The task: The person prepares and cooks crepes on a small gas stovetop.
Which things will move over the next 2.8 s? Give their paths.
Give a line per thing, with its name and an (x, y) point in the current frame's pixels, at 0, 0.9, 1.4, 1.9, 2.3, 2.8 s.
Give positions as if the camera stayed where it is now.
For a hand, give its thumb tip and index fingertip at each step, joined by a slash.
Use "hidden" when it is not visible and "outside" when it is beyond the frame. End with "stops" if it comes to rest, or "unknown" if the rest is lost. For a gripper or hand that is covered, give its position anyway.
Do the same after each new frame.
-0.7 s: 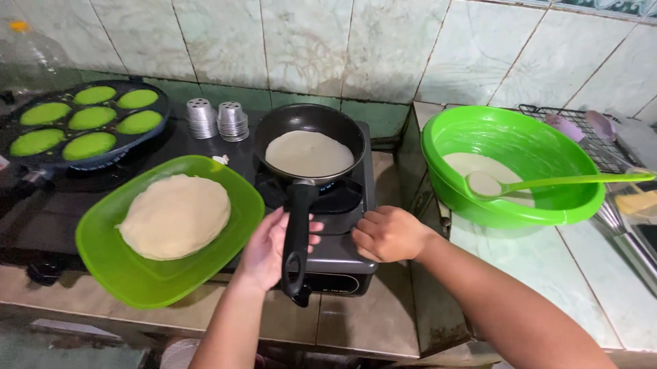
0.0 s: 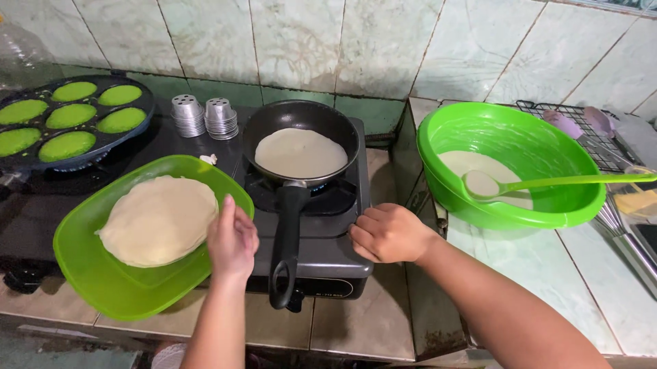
left hand: (235, 203)/(249, 217) (290, 206)/(300, 213) (295, 207)/(305, 214) (305, 208)/(315, 216) (300, 208)/(308, 216) (287, 206)/(298, 218)

